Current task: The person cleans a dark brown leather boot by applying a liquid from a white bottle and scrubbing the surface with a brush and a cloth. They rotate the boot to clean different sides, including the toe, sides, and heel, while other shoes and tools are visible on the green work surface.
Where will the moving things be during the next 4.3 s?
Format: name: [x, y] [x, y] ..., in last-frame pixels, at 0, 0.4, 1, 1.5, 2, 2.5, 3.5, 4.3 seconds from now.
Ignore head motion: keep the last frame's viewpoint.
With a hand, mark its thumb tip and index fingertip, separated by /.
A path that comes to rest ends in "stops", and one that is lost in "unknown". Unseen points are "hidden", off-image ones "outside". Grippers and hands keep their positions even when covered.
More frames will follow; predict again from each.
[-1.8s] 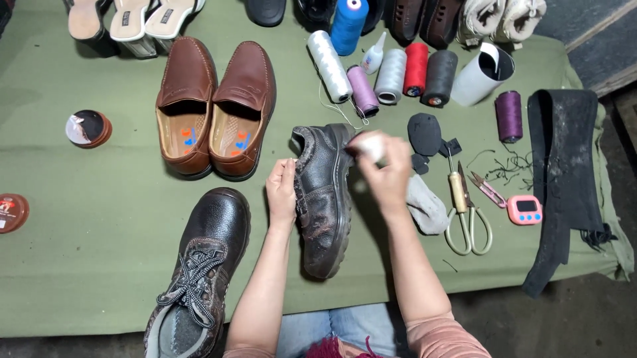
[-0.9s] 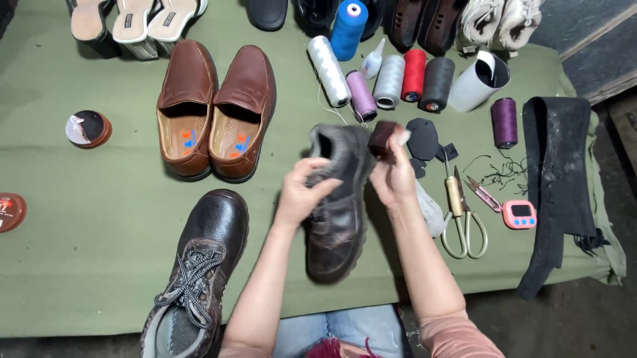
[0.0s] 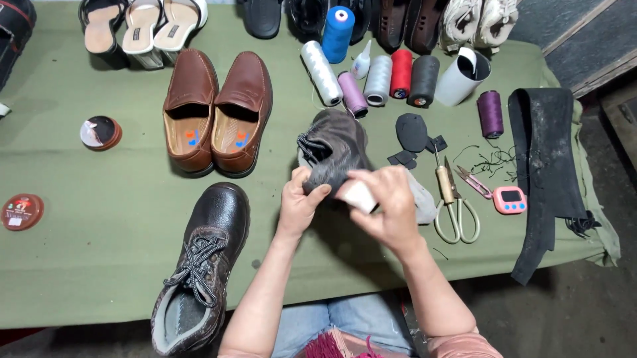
worn dark brown leather boot: [333, 154] [333, 170] [333, 173] [311, 189] [311, 190] [311, 190] [337, 182] [338, 180]
small white and brown polish brush: [356, 195] [372, 190] [367, 194] [423, 187] [343, 176] [333, 156] [428, 160] [428, 160]
left hand: [329, 186]/[318, 189] [321, 196]/[310, 205] [319, 197]/[308, 209] [282, 228]/[286, 230] [292, 230]/[293, 235] [293, 230]/[293, 237] [363, 231]/[358, 220] [362, 230]/[356, 231]
right hand: [349, 200]/[359, 169] [350, 204]/[363, 180] [349, 209]/[365, 187] [412, 190]/[433, 175] [327, 198]/[336, 179] [316, 175]/[324, 158] [462, 190]/[472, 173] [340, 138]/[342, 123]

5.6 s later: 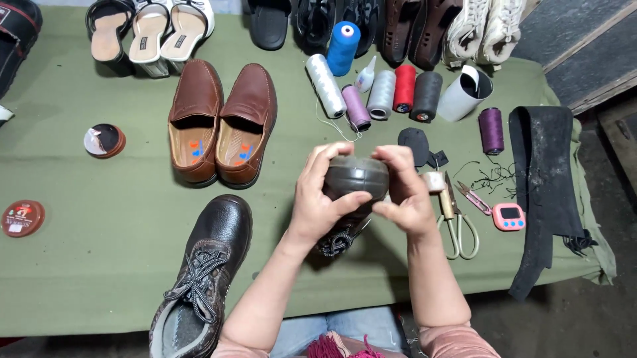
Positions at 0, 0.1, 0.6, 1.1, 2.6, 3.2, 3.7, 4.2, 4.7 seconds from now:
worn dark brown leather boot: [350, 199] [349, 202] [351, 197] [364, 186] [385, 182] [381, 188] [370, 186] [324, 196] [304, 191]
left hand: [373, 199]/[346, 146] [368, 203]/[345, 157] [364, 210]/[342, 144] [383, 196]/[347, 128] [369, 182]/[372, 161] [348, 185]/[354, 166] [351, 186]/[342, 155] [314, 194]/[300, 143] [308, 206]/[258, 152]
right hand: [364, 211]/[376, 152] [358, 213]/[366, 154] [373, 204]/[369, 138] [392, 187]/[394, 120] [378, 184]/[433, 123] [380, 169]/[436, 125] [371, 174]/[425, 130] [333, 193]/[349, 142] [316, 212]/[335, 148]

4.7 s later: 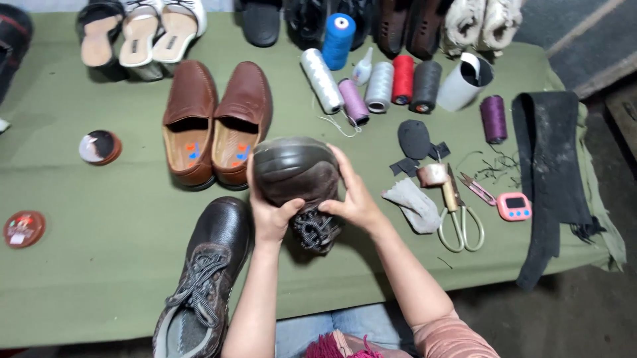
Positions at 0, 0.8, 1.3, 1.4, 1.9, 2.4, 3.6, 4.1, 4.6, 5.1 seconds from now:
worn dark brown leather boot: [302, 189] [327, 201] [321, 198] [322, 198] [313, 200] [313, 200] [313, 200] [324, 187] [318, 198] [317, 203]
white squeeze bottle with nozzle: [362, 69] [362, 69] [364, 68] [361, 68] [384, 158] [375, 232] [418, 214] [385, 211] [377, 189] [380, 184]
small translucent bottle cap: [369, 53] [369, 53] [370, 53] [363, 52] [387, 119] [372, 204] [369, 194] stops
left hand: [306, 204]/[253, 152] [325, 209]/[304, 159] [312, 195]/[296, 167] [311, 195]/[296, 166] [319, 209]/[302, 171] [380, 202]/[389, 205] [322, 214]/[299, 191] [336, 241]/[321, 225] [329, 251]/[317, 229] [330, 256]/[315, 243]
right hand: [315, 209]/[332, 144] [347, 191]/[352, 160] [356, 72]/[373, 60] [354, 72]/[367, 63] [376, 160]/[374, 141] [373, 236]/[366, 228] [414, 218]/[422, 201] [383, 215]/[389, 200] [373, 188]/[379, 177] [374, 185]/[381, 173]

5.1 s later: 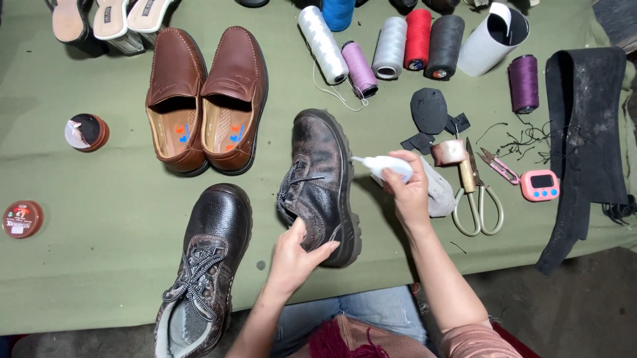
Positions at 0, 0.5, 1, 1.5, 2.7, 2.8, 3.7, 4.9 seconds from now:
worn dark brown leather boot: [320, 189] [321, 205] [330, 208] [338, 210] [334, 210] [332, 210] [343, 197] [340, 209]
white squeeze bottle with nozzle: [389, 168] [390, 157] [392, 150] [399, 150] [403, 181] [402, 186] [423, 187] [418, 188]
small translucent bottle cap: [378, 177] [378, 177] [378, 177] [378, 177] [378, 177] [378, 177] [378, 177] [385, 145]
left hand: [335, 247]/[318, 233] [328, 273]/[297, 269] [336, 279]/[306, 277] [343, 281]/[312, 282] [340, 280]/[307, 280] [339, 278]/[309, 276] [357, 260]/[358, 225] [387, 148]/[384, 127]
right hand: [383, 169]/[391, 155] [383, 160]/[390, 146] [387, 153]/[395, 139] [392, 153]/[399, 139] [399, 183]/[404, 170] [398, 187]/[402, 175] [435, 184]/[419, 176] [421, 191]/[421, 173]

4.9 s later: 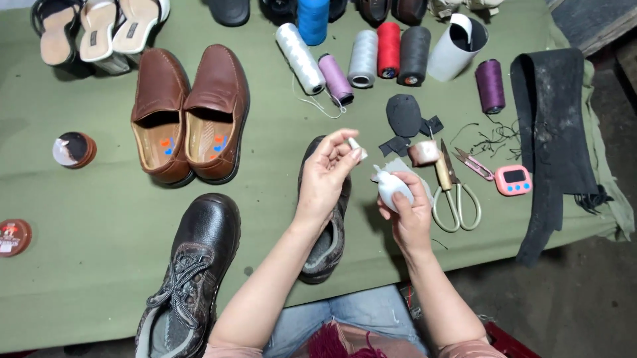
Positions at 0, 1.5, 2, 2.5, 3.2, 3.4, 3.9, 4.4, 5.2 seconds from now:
worn dark brown leather boot: [323, 211] [323, 211] [323, 211] [316, 208] [316, 203] [319, 205] [337, 195] [342, 184] [313, 162]
white squeeze bottle with nozzle: [394, 189] [368, 196] [360, 203] [363, 47] [345, 45] stops
small translucent bottle cap: [357, 148] [348, 179] [342, 183] [377, 29] [349, 26] stops
left hand: [359, 151]/[355, 132] [350, 161]/[334, 180] [346, 169]/[335, 185] [326, 226]/[313, 173] [310, 221]/[308, 179] [306, 218]/[305, 180] [306, 211]/[297, 177] [304, 187]/[325, 187] [320, 200]/[307, 193]
right hand: [397, 191]/[397, 174] [359, 201]/[376, 183] [357, 204]/[354, 185] [354, 56]/[363, 41] [351, 84]/[368, 48] [354, 138]/[360, 120] [356, 188]/[356, 176] [344, 213]/[352, 177] [472, 169]/[482, 153]

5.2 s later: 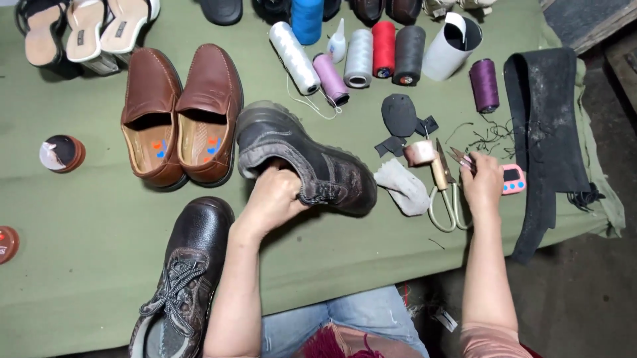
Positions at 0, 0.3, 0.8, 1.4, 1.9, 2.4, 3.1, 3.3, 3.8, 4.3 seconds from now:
worn dark brown leather boot: [307, 164] [295, 164] [305, 169] [297, 174] [294, 172] [293, 171] [298, 167] [300, 165] [312, 151] [308, 157]
wooden-handled awl: [438, 172] [438, 172] [454, 161] [381, 169] [360, 160] [353, 166] [382, 172] [375, 180] [374, 171] [385, 189]
left hand: [314, 202]/[301, 196] [301, 197]/[297, 188] [303, 208]/[296, 176] [298, 192]/[291, 180] [296, 184]/[291, 178] [298, 184]/[291, 174] [294, 176]/[283, 165] [293, 172]/[275, 167] [314, 183]/[272, 164] [307, 185]/[282, 166]
right hand: [464, 167]/[474, 151] [445, 172]/[456, 157] [451, 165]/[454, 156] [387, 170]/[380, 151] [357, 161]/[360, 150] [350, 168]/[346, 162] [379, 180]/[386, 168] [353, 202]/[364, 165] [362, 176]/[353, 179] [382, 179]/[378, 181]

